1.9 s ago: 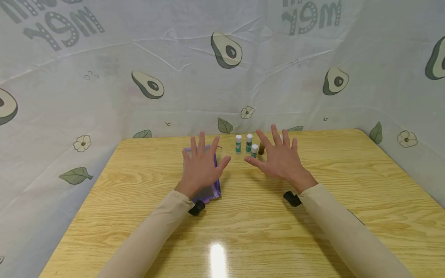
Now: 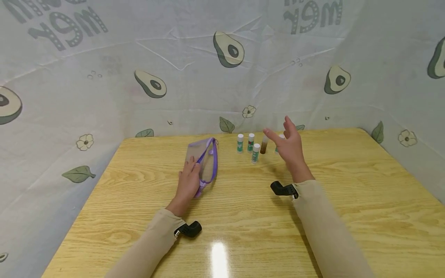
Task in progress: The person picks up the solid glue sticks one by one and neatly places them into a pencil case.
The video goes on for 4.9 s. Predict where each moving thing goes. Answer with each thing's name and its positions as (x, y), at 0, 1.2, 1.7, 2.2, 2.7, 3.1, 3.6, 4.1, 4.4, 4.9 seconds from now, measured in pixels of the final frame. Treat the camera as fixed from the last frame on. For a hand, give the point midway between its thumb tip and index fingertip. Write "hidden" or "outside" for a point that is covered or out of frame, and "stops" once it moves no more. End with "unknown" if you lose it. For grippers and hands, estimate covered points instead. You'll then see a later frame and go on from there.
green glue stick with white cap: (279, 144) (280, 144) (279, 144) (280, 142) (282, 136) (281, 129) (280, 125) (278, 124) (276, 123) (265, 123)
right hand: (280, 122) (283, 141) (283, 141) (283, 139) (285, 133) (286, 126) (283, 122) (282, 121) (280, 122) (269, 121)

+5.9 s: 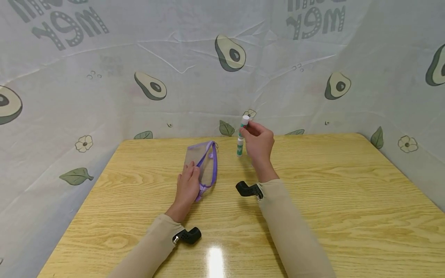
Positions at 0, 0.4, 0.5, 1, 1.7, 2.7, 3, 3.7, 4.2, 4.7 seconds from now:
green glue stick with white cap: (243, 127) (233, 126) (232, 127) (224, 127) (218, 132) (215, 148) (216, 150) (214, 154) (212, 156) (201, 160)
right hand: (248, 124) (238, 124) (236, 124) (227, 125) (221, 131) (220, 145) (220, 148) (219, 151) stops

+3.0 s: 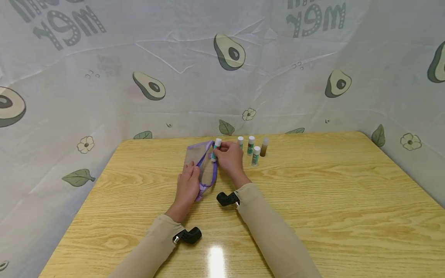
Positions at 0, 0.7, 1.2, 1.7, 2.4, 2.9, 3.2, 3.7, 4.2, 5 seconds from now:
green glue stick with white cap: (216, 150) (214, 154) (211, 156) (201, 159) stops
right hand: (220, 147) (219, 151) (217, 152) (217, 153) (219, 140) (218, 128) (217, 126) (215, 124) (226, 125) (264, 126)

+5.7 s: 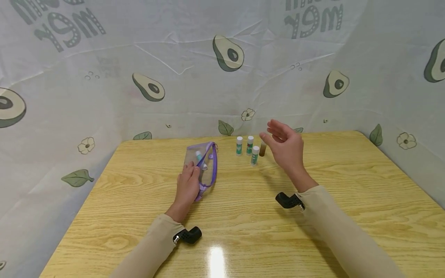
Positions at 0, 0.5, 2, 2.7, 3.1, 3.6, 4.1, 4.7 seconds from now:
green glue stick with white cap: (255, 155) (255, 155) (253, 153) (251, 141) (249, 137) (249, 129) (248, 127) (234, 125)
right hand: (270, 127) (264, 141) (258, 149) (256, 138) (254, 132) (253, 125) (251, 123) (239, 121)

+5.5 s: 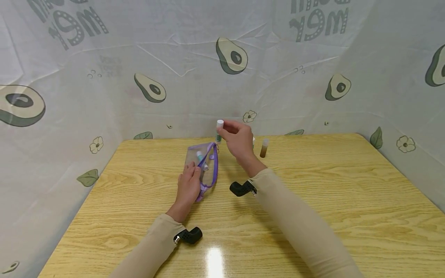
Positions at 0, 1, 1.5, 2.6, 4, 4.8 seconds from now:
green glue stick with white cap: (219, 131) (211, 132) (213, 141) (215, 151) (210, 163) (207, 167)
right hand: (223, 125) (214, 127) (215, 135) (218, 144) (217, 157) (220, 151)

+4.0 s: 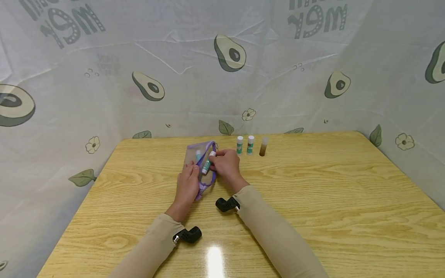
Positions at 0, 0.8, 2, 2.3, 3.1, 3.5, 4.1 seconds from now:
right hand: (216, 156) (219, 150) (216, 128) (219, 126) (258, 113) (272, 112) (278, 115)

